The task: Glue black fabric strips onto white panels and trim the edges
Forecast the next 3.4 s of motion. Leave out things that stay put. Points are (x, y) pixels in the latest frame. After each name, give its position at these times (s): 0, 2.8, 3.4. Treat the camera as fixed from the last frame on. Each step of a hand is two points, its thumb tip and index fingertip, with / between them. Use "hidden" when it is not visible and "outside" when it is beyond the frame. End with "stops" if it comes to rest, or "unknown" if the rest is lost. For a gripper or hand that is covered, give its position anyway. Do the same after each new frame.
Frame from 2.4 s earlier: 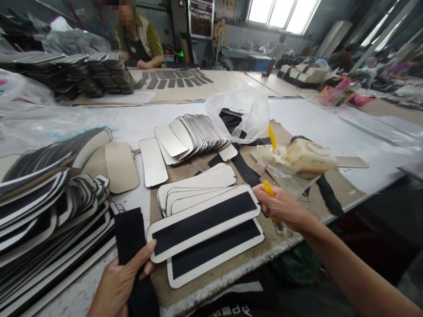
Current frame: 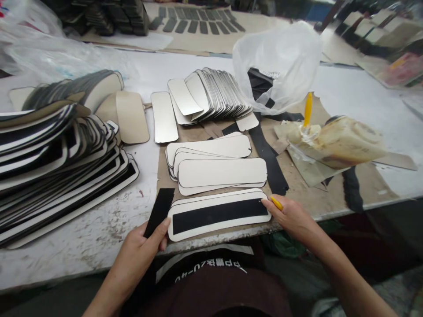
yellow-handled glue brush: (277, 203) (270, 162) (222, 175)
bunch of black fabric strips: (157, 222) hidden (165, 178)
white rounded panel: (222, 173) hidden (208, 163)
right hand: (262, 200)/(273, 213) (277, 154)/(270, 157) (223, 173)/(222, 171)

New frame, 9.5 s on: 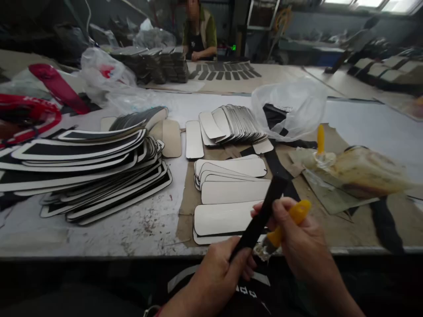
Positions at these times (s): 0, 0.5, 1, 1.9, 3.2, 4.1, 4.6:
yellow-handled glue brush: (281, 232) (242, 211) (218, 210) (235, 212) (284, 203) (281, 201) (284, 204)
bunch of black fabric strips: (248, 238) (179, 218) (182, 213) (192, 210) (177, 217) (167, 215) (167, 216)
white rounded panel: (233, 218) (233, 218) (235, 214) (243, 212) (230, 213) (224, 219) (226, 221)
single black fabric strip: (264, 214) (242, 228) (227, 220) (235, 219) (229, 212) (224, 218) (225, 219)
left hand: (249, 249)/(254, 265) (189, 220)/(188, 224) (194, 218)/(192, 220) (202, 217)/(195, 224) (195, 218)/(186, 220) (184, 217)/(176, 218) (186, 218)/(181, 217)
right hand: (273, 205)/(270, 211) (230, 217)/(243, 225) (211, 213)/(219, 216) (211, 216)/(215, 216) (258, 200)/(264, 202) (268, 198)/(278, 208) (269, 202)/(277, 212)

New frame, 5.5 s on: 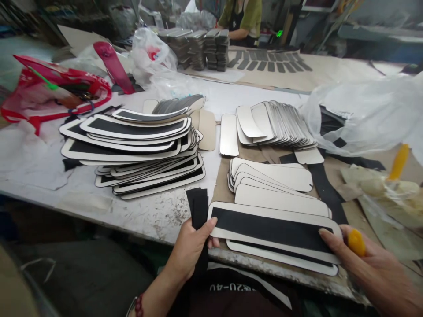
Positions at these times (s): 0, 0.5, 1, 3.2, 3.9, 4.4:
yellow-handled glue brush: (356, 244) (355, 248) (354, 248) hidden (339, 258) (337, 251)
bunch of black fabric strips: (199, 220) (199, 220) (202, 220) (205, 232) (197, 218) (201, 217)
white rounded panel: (274, 231) (274, 231) (274, 232) (276, 239) (265, 236) (270, 236)
single black fabric strip: (272, 230) (272, 231) (273, 231) (276, 239) (265, 236) (270, 236)
left hand: (217, 217)/(215, 231) (217, 218)/(215, 229) (219, 217)/(216, 233) (222, 229)/(223, 227) (214, 215)/(213, 217) (213, 210)/(213, 223)

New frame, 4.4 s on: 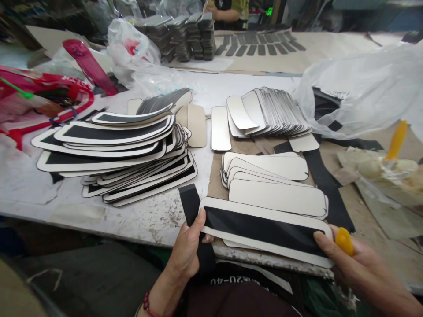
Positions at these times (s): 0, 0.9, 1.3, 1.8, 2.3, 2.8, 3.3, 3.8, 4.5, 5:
yellow-handled glue brush: (333, 240) (330, 229) (302, 218) (254, 220) (254, 211) (351, 215) (356, 216) (363, 246) (362, 233) (367, 257)
bunch of black fabric strips: (193, 218) (194, 215) (202, 214) (215, 207) (214, 209) (192, 201) (199, 206) (205, 212) (200, 209) (205, 207)
white rounded panel: (264, 231) (260, 224) (263, 232) (286, 267) (287, 257) (257, 207) (268, 216) (277, 223) (270, 224) (265, 231)
single black fabric strip: (264, 231) (260, 224) (259, 230) (286, 265) (288, 255) (258, 205) (268, 215) (277, 222) (270, 223) (266, 230)
left hand: (205, 210)/(207, 222) (207, 209)/(207, 225) (214, 212)/(214, 228) (224, 216)/(228, 229) (228, 219)/(228, 223) (214, 201)/(209, 197) (220, 206)/(213, 199) (222, 211)/(219, 202) (219, 212)/(215, 203) (217, 209)/(215, 210)

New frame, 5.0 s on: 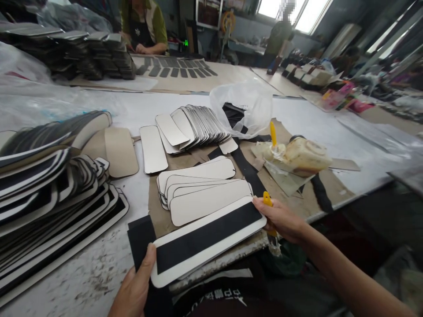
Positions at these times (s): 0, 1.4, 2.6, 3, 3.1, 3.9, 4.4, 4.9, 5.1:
yellow-handled glue brush: (271, 222) (242, 215) hidden (263, 224) (262, 230) (265, 216) (275, 220) (277, 205) (265, 197)
bunch of black fabric strips: (143, 247) outside (72, 261) (121, 252) (138, 258) (156, 250) (162, 250) (110, 262) (129, 239)
white rounded panel: (208, 240) (161, 258) (207, 225) (208, 228) (211, 229) (215, 241) (215, 237) stops
single black fabric strip: (208, 239) (155, 257) (207, 225) (208, 226) (211, 227) (215, 240) (215, 236) stops
left hand: (157, 242)/(160, 242) (197, 263)/(211, 235) (115, 243)/(116, 254) (149, 245)/(156, 227) (159, 245)/(170, 233) (172, 253)/(163, 275) (178, 252)/(170, 261) (137, 256)/(143, 266) (152, 237)/(149, 248)
right hand: (255, 199)/(264, 217) (216, 213)/(219, 225) unknown

